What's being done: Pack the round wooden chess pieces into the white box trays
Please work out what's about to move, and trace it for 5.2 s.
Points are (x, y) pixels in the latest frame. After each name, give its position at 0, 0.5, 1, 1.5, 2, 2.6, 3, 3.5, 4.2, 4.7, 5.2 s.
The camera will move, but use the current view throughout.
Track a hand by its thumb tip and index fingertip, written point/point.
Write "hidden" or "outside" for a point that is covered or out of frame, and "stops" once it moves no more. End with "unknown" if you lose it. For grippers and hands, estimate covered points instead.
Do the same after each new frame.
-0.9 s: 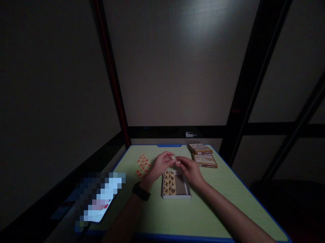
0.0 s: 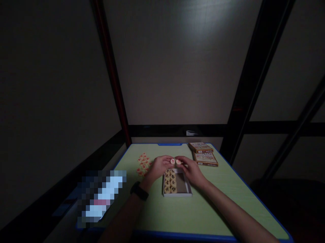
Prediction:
round wooden chess piece: (178, 162) (176, 165) (180, 170) (178, 173) (178, 174) (178, 175) hidden hidden hidden hidden hidden
round wooden chess piece: (173, 161) (172, 161) (171, 161) (169, 160) (170, 160) (175, 167) (178, 172) stops
left hand: (176, 166)/(175, 160) (177, 168)/(178, 162) (174, 162)/(170, 160) (172, 158)/(169, 158) (174, 159)/(170, 159) (177, 168)/(176, 162) (171, 163)/(172, 158) (171, 161)/(171, 159) (152, 158)/(152, 153) (150, 163)/(152, 159) (141, 161)/(145, 160)
right hand: (178, 164)/(174, 161) (177, 166)/(172, 164) (182, 173)/(178, 171) (181, 176)/(176, 173) (179, 174)/(176, 173) (176, 169)/(173, 165) (179, 175)/(178, 174) (179, 175)/(176, 173) (182, 167)/(178, 168) stops

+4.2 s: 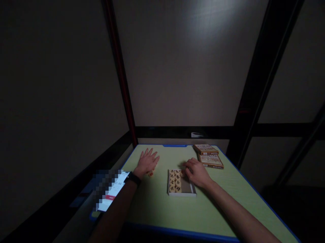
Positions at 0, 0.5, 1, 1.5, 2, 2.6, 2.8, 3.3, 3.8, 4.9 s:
left hand: (158, 158)/(157, 154) (156, 164)/(158, 160) (147, 161)/(151, 161) (150, 161)/(154, 160) (155, 161)/(156, 162) (153, 158)/(156, 158) (150, 159)/(154, 157) (147, 161)/(152, 158) (152, 155)/(154, 154) (183, 162)/(180, 157)
right hand: (187, 168)/(183, 169) (186, 169)/(182, 169) (186, 169)/(183, 170) (187, 167)/(182, 167) (188, 166)/(183, 166) (182, 174)/(180, 173) (182, 170)/(180, 171) (184, 166)/(184, 170) (185, 165)/(185, 169) (187, 165)/(184, 164)

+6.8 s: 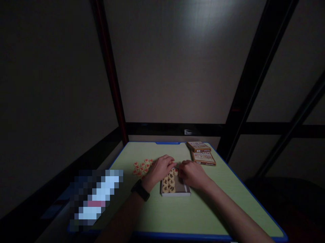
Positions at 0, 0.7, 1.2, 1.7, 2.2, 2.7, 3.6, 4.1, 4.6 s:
round wooden chess piece: hidden (172, 160) (176, 162) (180, 171) stops
left hand: (175, 164)/(175, 163) (174, 164)/(175, 160) (178, 167)/(178, 158) (178, 171)/(180, 165) (175, 171)/(179, 167) (173, 168)/(178, 164) (134, 164)/(137, 163) (150, 159)/(151, 160) (154, 159)/(156, 158)
right hand: (183, 173)/(182, 174) (183, 172)/(180, 172) (180, 168)/(173, 164) (184, 171)/(182, 174) (185, 173)/(182, 176) (185, 173)/(182, 174) (184, 164)/(180, 164) stops

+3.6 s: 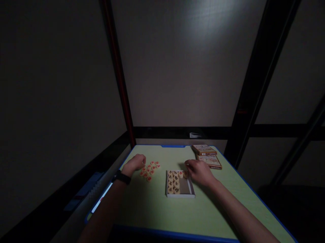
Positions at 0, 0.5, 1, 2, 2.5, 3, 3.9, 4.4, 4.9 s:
round wooden chess piece: hidden hidden hidden (182, 164) (185, 169) (183, 182) (182, 181) hidden hidden
round wooden chess piece: hidden hidden hidden (178, 161) (174, 160) (175, 162) (176, 165) (181, 174) (182, 179)
left hand: (141, 166)/(144, 165) (156, 161)/(157, 163) (159, 161)/(162, 161) (182, 166)/(179, 161) (175, 163)/(175, 159) (176, 166)/(177, 163) (177, 170)/(179, 164) (181, 180)/(185, 170) (172, 169)/(179, 163)
right hand: (189, 167)/(185, 167) (189, 167)/(186, 168) (188, 166)/(185, 166) (183, 164)/(179, 161) (186, 170)/(180, 168) (186, 182)/(184, 188) (186, 176)/(182, 176) (184, 177)/(177, 174) (188, 181)/(183, 181)

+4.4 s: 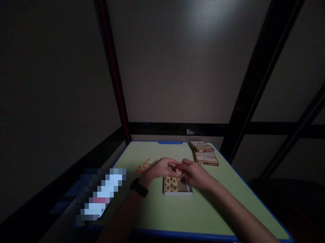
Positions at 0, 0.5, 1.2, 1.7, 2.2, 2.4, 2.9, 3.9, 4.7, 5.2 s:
round wooden chess piece: hidden hidden hidden hidden hidden hidden hidden (178, 164) (184, 158) (183, 177)
left hand: (179, 177)/(182, 167) (169, 166)/(176, 160) (167, 159)/(171, 154) (136, 168)/(139, 168) (136, 171)/(140, 173) (137, 169)/(140, 173) (148, 159)/(150, 160) (177, 166)/(178, 161) (179, 162)/(173, 156) (176, 161)/(171, 157)
right hand: (182, 174)/(175, 171) (185, 178)/(180, 178) (184, 178)/(179, 176) (181, 169)/(179, 172) (181, 167)/(182, 171) (181, 167)/(182, 172) (184, 167)/(183, 171) (177, 164)/(173, 162) (183, 159)/(179, 156) (185, 181)/(185, 179)

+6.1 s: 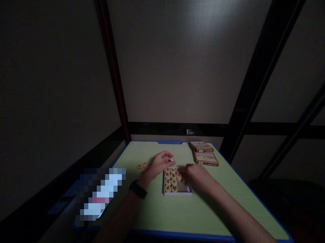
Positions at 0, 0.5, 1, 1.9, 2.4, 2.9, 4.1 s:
round wooden chess piece: (171, 159) (177, 165) (183, 175) hidden hidden hidden hidden
left hand: (176, 163)/(172, 157) (179, 165)/(178, 158) (178, 163)/(176, 157) (165, 152)/(165, 151) (139, 167)/(142, 167) (142, 164)/(144, 166) (183, 165)/(177, 160)
right hand: (185, 177)/(184, 176) (181, 168)/(177, 162) (186, 177)/(185, 177) (187, 178)/(183, 176) (181, 169)/(182, 172) (180, 168)/(182, 172) (179, 166)/(175, 159)

